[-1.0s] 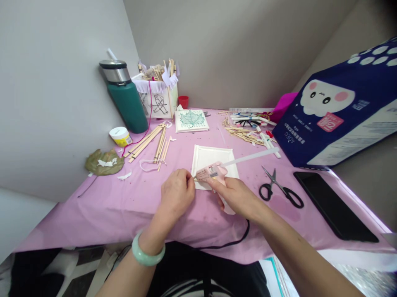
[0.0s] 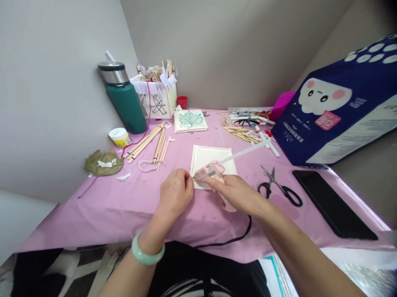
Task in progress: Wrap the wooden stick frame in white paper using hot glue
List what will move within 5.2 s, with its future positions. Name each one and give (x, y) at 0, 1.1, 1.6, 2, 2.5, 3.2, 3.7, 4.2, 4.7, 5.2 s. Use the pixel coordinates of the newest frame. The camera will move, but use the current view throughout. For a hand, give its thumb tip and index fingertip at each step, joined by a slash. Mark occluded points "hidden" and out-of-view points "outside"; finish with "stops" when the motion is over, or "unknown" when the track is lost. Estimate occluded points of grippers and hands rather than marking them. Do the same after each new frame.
pink hot glue gun: (214, 172) (236, 172) (234, 173) (231, 177) (215, 182) (212, 182) (214, 183) (226, 184) (244, 187) (257, 189)
left hand: (188, 178)/(189, 180) (188, 180)/(194, 180) (187, 181)/(189, 179) (191, 192)/(195, 186) stops
right hand: (205, 177)/(220, 202) (238, 171)/(224, 182) (233, 173)/(222, 186) (226, 180)/(218, 191) (211, 183)/(207, 201) (208, 183)/(205, 202) (209, 185)/(207, 202) (222, 185)/(220, 204) (240, 187)/(238, 207) (252, 189)/(252, 211)

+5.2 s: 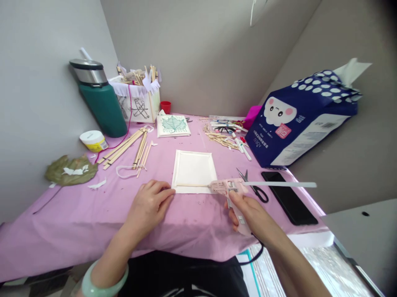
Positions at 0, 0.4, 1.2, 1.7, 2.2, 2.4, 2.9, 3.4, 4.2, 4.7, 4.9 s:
pink hot glue gun: (232, 190) (243, 192) (244, 196) (206, 175) (123, 150) (124, 154) stops
left hand: (171, 196)/(177, 193) (171, 196)/(177, 192) (171, 195)/(177, 192) (214, 221)/(210, 197) (126, 160)/(125, 163) (125, 164)/(118, 166) (191, 193)/(193, 191) (197, 194)/(196, 188) (201, 192)/(196, 188) (196, 180)/(194, 185) (196, 180)/(195, 185)
right hand: (228, 190)/(228, 211) (238, 192)/(238, 212) (241, 197)/(239, 216) (214, 181)/(194, 181) (225, 194)/(222, 193) (226, 196)/(221, 193) (219, 193)/(216, 193) (220, 192)/(217, 195) (218, 187)/(218, 191) (226, 183)/(222, 183) (218, 192)/(213, 188)

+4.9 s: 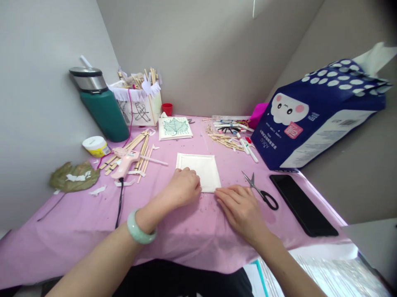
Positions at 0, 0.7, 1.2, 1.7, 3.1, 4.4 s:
left hand: (198, 186)/(197, 191) (173, 200)/(171, 198) (173, 193)/(175, 195) (173, 184)/(175, 184) (173, 185)/(173, 185) (187, 199)/(194, 192)
right hand: (221, 199)/(215, 194) (213, 194)/(211, 194) (213, 195)/(210, 194) (213, 194)/(210, 195) (215, 187)/(213, 188) (208, 190)/(200, 185)

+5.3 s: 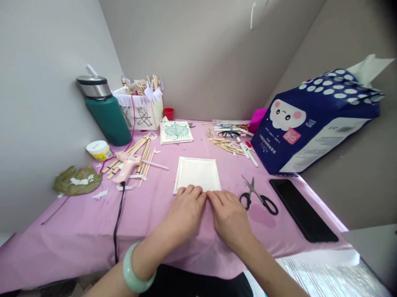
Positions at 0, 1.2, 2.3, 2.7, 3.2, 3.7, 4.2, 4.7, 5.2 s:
white paper-covered stick frame: (197, 175) (197, 176) (197, 177) (198, 176) (199, 177) (197, 176) (198, 178) (201, 182) (198, 189)
left hand: (203, 204)/(207, 198) (183, 206)/(191, 196) (184, 192)/(190, 186) (178, 196)/(181, 196) (177, 198)/(184, 189) (178, 198)/(181, 194) (169, 177)/(174, 176) (183, 161)/(185, 163) (183, 194)/(183, 193)
right hand: (216, 202)/(207, 193) (203, 200)/(198, 194) (216, 194)/(209, 190) (220, 198)/(216, 196) (227, 196)/(221, 190) (222, 198)/(218, 196) (233, 200)/(230, 194) (255, 203)/(255, 200) (247, 208)/(245, 203)

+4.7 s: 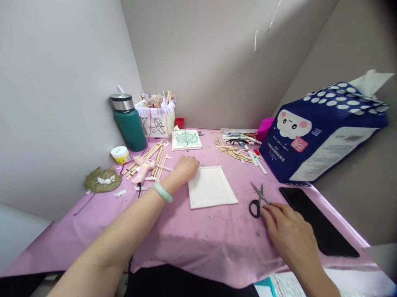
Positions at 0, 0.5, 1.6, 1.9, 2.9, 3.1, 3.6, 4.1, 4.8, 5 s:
white paper-covered stick frame: (210, 186) (208, 192) (200, 189) stops
black-handled scissors: (262, 200) (265, 203) (264, 202) (265, 201) (276, 217) (265, 224) (249, 225) (239, 222) (254, 207) (255, 208)
left hand: (193, 167)/(195, 169) (194, 196)/(194, 195) (206, 209)/(205, 215) (215, 210)/(217, 209) (216, 206)/(215, 210) (215, 206)/(215, 210) (217, 206)/(215, 210) (218, 207)/(216, 210) (209, 204)/(211, 207) (220, 226)/(218, 225)
right hand: (264, 211)/(265, 208) (255, 214)/(254, 209) (266, 209)/(273, 202) (255, 210)/(265, 206) (283, 226)/(280, 217) (278, 234)/(266, 216) (262, 235)/(247, 223) (249, 231)/(240, 224) (259, 216)/(251, 202) (261, 217)/(254, 205)

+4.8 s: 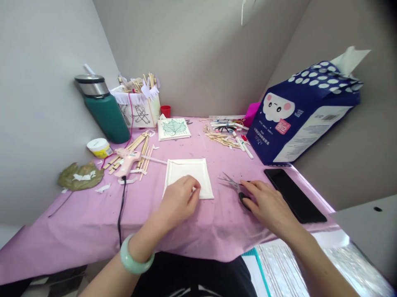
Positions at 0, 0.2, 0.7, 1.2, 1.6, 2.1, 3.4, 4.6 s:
white paper-covered stick frame: (188, 177) (187, 179) (187, 177) (186, 177) (187, 179) (186, 178) (187, 184) (189, 185)
black-handled scissors: (241, 190) (241, 191) (240, 188) (240, 188) (240, 188) (240, 188) (240, 188) (237, 179)
left hand: (197, 191)/(199, 193) (209, 210)/(206, 209) (207, 203)/(208, 203) (195, 195)/(200, 190) (169, 191)/(174, 187) (163, 188)/(167, 185) (168, 161)/(172, 161) (152, 176)/(149, 174)
right hand: (245, 197)/(238, 185) (247, 198)/(240, 187) (216, 204)/(209, 198) (209, 201)/(206, 198) (213, 192)/(209, 194) (201, 191)/(197, 192) (193, 159)/(190, 161) (240, 181)/(238, 176)

